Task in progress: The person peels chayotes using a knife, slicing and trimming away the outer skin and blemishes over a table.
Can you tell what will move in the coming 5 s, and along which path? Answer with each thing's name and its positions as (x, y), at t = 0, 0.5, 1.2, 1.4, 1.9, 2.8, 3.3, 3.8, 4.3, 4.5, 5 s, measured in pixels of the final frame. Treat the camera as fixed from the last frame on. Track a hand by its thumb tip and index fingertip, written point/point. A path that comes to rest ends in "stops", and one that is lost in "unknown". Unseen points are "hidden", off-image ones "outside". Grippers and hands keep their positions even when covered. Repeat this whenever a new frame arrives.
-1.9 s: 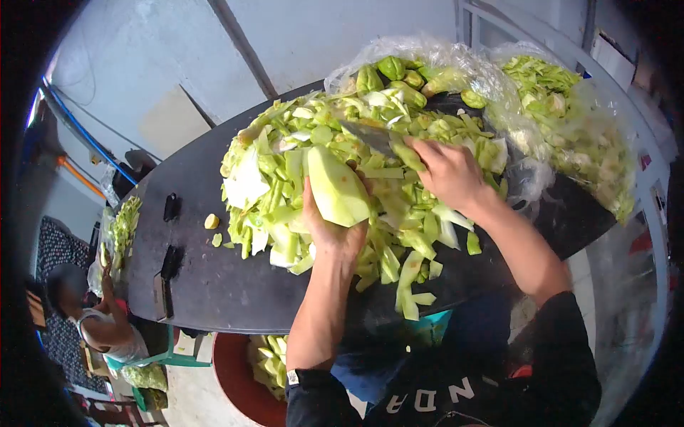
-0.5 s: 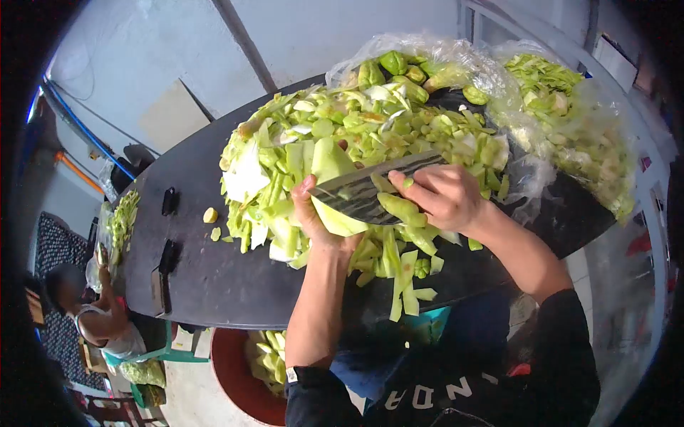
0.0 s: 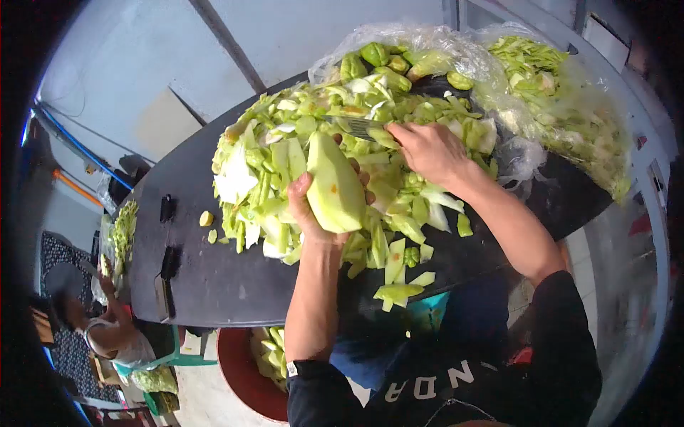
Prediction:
cleaver with dark striped blade: (366, 130) (347, 201) (365, 147) (344, 197) (347, 193) (354, 167) (351, 163) (357, 173) (360, 152) (346, 183) (375, 124)
peeled chayote: (335, 185) (304, 176) (309, 181) (309, 173) (314, 167) (312, 177) (314, 178) (309, 181) (314, 175) (313, 170) (334, 174)
left hand: (298, 176)/(338, 140) (265, 175)/(298, 153) (276, 181)/(303, 156) (280, 181)/(307, 153) (292, 183)/(321, 149) (284, 174)/(310, 149) (280, 172)/(309, 148) (279, 172)/(306, 146) (276, 175)/(301, 146) (283, 176)/(314, 144) (301, 171)/(339, 138)
right hand: (404, 145)/(390, 130) (388, 200)/(361, 187) (397, 155)/(386, 144) (385, 194)/(372, 188) (386, 193)/(369, 182) (393, 171)/(379, 157) (384, 175)/(369, 161) (388, 177)/(373, 165) (407, 162)/(391, 141) (379, 189)/(368, 167) (406, 140)/(398, 121)

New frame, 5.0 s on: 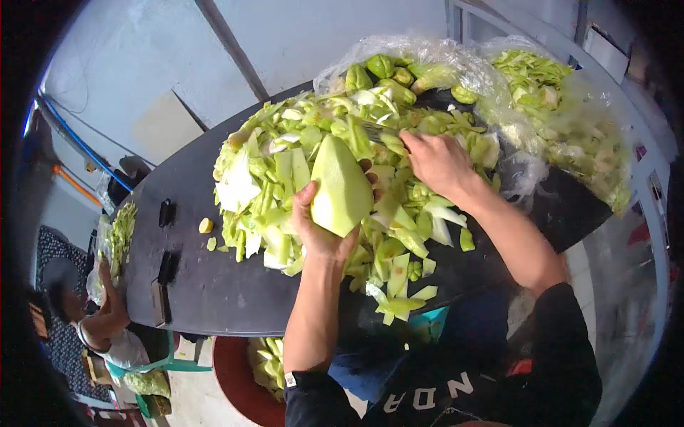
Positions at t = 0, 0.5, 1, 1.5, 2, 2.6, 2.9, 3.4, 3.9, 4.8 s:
cleaver with dark striped blade: (381, 137) (351, 206) (364, 177) (358, 170) (369, 139) (362, 183) (367, 165) (371, 151) (370, 151) (358, 189)
peeled chayote: (340, 187) (325, 180) (314, 185) (328, 186) (324, 186) (318, 192) (330, 190) (327, 192) (325, 191) (314, 188)
left hand: (307, 183)/(345, 151) (296, 177)/(327, 158) (284, 179)/(307, 155) (299, 179)/(323, 157) (291, 170)/(322, 158) (290, 171)/(312, 157) (304, 173)/(331, 163) (297, 178)/(335, 162) (292, 178)/(333, 160) (284, 184)/(321, 168)
right hand: (412, 154)/(404, 135) (394, 203)/(378, 190) (401, 182)/(388, 169) (400, 177)/(381, 160) (412, 164)/(402, 141) (398, 182)/(385, 172) (415, 175)/(396, 155) (416, 167)/(402, 147) (415, 165)/(405, 152) (395, 188)/(380, 176)

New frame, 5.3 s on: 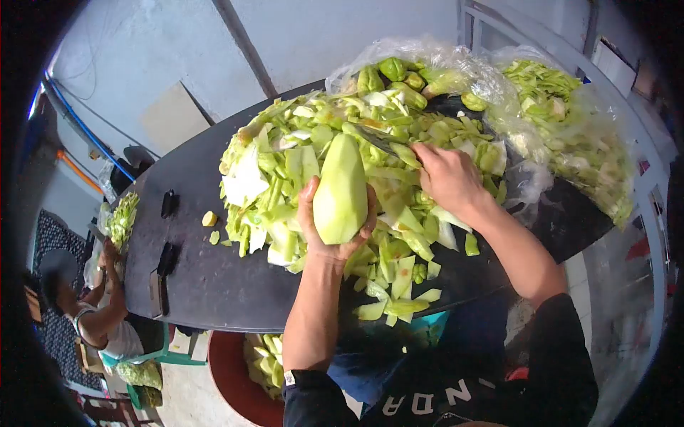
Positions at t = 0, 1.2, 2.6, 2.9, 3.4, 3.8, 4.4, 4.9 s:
cleaver with dark striped blade: (383, 143) (419, 123) (415, 150) (413, 143) (423, 146) (418, 135) (408, 122) (379, 170)
peeled chayote: (341, 190) (346, 176) hidden (359, 222) (359, 222) (367, 206) (337, 172) (345, 158)
left hand: (301, 179)/(351, 163) (366, 196)/(335, 160) (405, 199)/(419, 140) (372, 182)/(358, 120) (396, 185)/(392, 109) (383, 210)/(358, 158) (320, 151)/(340, 144) (309, 148)/(334, 128)
right hand: (424, 170)/(412, 147) (441, 154)/(439, 128) (428, 170)/(428, 151) (433, 162)/(434, 151) (436, 159)/(435, 154) (436, 160)/(440, 142) (430, 157)/(442, 147) (406, 190)/(418, 187)

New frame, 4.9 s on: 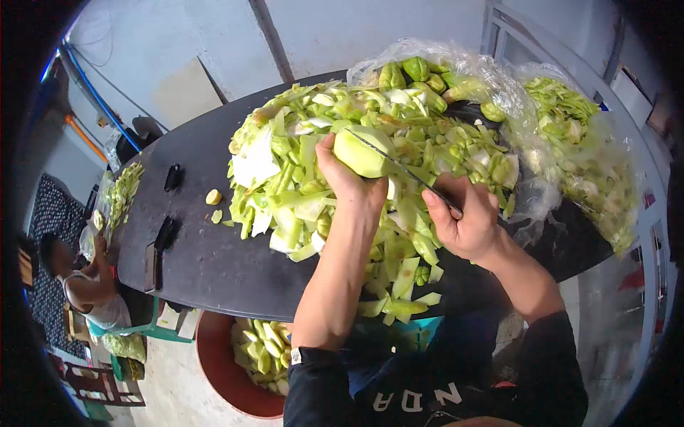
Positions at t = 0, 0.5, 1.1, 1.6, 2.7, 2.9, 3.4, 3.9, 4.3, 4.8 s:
cleaver with dark striped blade: (401, 168) (396, 168) (440, 136) (434, 146) (425, 142) (416, 148) (420, 187) (412, 199) (409, 203) (429, 167)
peeled chayote: (363, 152) (366, 156) (389, 152) (396, 170) (411, 160) (410, 158) (419, 163) (415, 165) (377, 185) (346, 146)
peeled chayote half: hidden hidden hidden hidden hidden hidden hidden hidden (416, 160) (437, 123)
left hand: (328, 137)/(355, 120) (323, 131)/(345, 122) (348, 129)/(359, 125) (404, 175)/(386, 140) (408, 159)/(394, 137) (405, 157)/(396, 137) (423, 171)/(410, 147) (406, 168)/(407, 144) (343, 143)/(392, 137) (347, 148)/(332, 130)
right hand: (426, 192)/(437, 190) (418, 194)/(428, 195) (444, 162)/(447, 175) (421, 210)/(429, 185) (418, 199)/(423, 181) (412, 199)/(420, 190) (425, 219)/(424, 186) (414, 223)/(414, 191) (411, 192)/(410, 184) (435, 139)/(444, 156)

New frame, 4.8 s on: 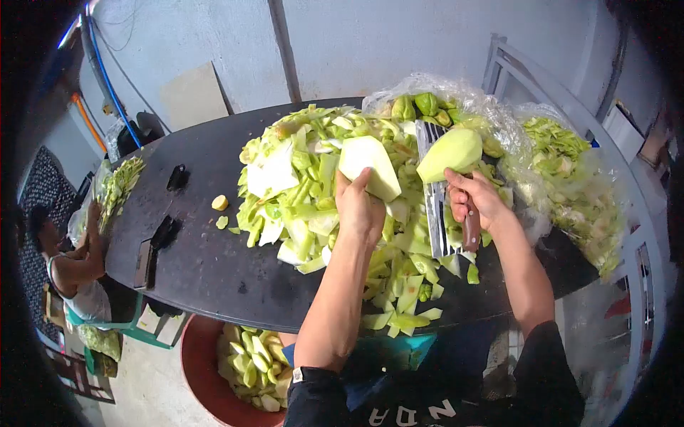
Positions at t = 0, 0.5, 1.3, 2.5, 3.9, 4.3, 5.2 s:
cleaver with dark striped blade: (440, 192) (447, 151) (427, 206) (451, 179) (359, 225) (361, 232) (363, 219)
peeled chayote: (369, 168) (373, 175) (365, 171) (421, 194) (330, 182) (324, 185) (352, 187)
peeled chayote half: (450, 155) (429, 161) stops
left hand: (369, 169)/(354, 152) (358, 163)/(357, 156) (342, 159)/(361, 144) (396, 174)/(417, 163) (285, 186)/(305, 153) (280, 191)/(303, 157) (319, 191)/(335, 163)
right hand: (448, 168)/(453, 184) (443, 135)/(450, 144) (438, 201)/(447, 223) (457, 182)/(460, 206) (392, 240)/(396, 238) (398, 249)/(401, 244) (401, 237)/(402, 233)

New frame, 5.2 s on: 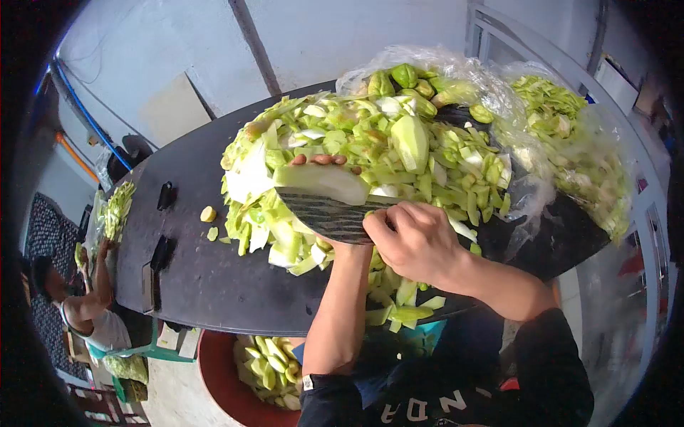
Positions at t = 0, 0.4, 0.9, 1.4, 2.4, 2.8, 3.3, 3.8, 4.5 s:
cleaver with dark striped blade: (340, 216) (336, 206) (334, 199) (359, 161) (435, 127) (487, 111) (404, 201) (423, 178) (414, 188)
peeled chayote: (324, 183) (332, 175) (335, 170) (340, 168) (341, 169) (211, 349) (277, 256) (362, 193) (360, 199)
left hand: (288, 194)/(302, 159) (314, 179)/(314, 152) (316, 174)/(316, 143) (371, 177)/(326, 126) (332, 155)/(330, 139) (197, 349)/(199, 336) (282, 265)/(248, 235) (374, 219)/(339, 156) (369, 219)/(337, 160)
right hand: (386, 230)/(384, 226) (378, 224)/(381, 214) (380, 224)/(380, 211) (393, 184)/(399, 178) (441, 139)/(455, 146) (492, 123)/(502, 140) (428, 208)/(442, 220) (441, 187)/(460, 203) (434, 197)/(451, 209)

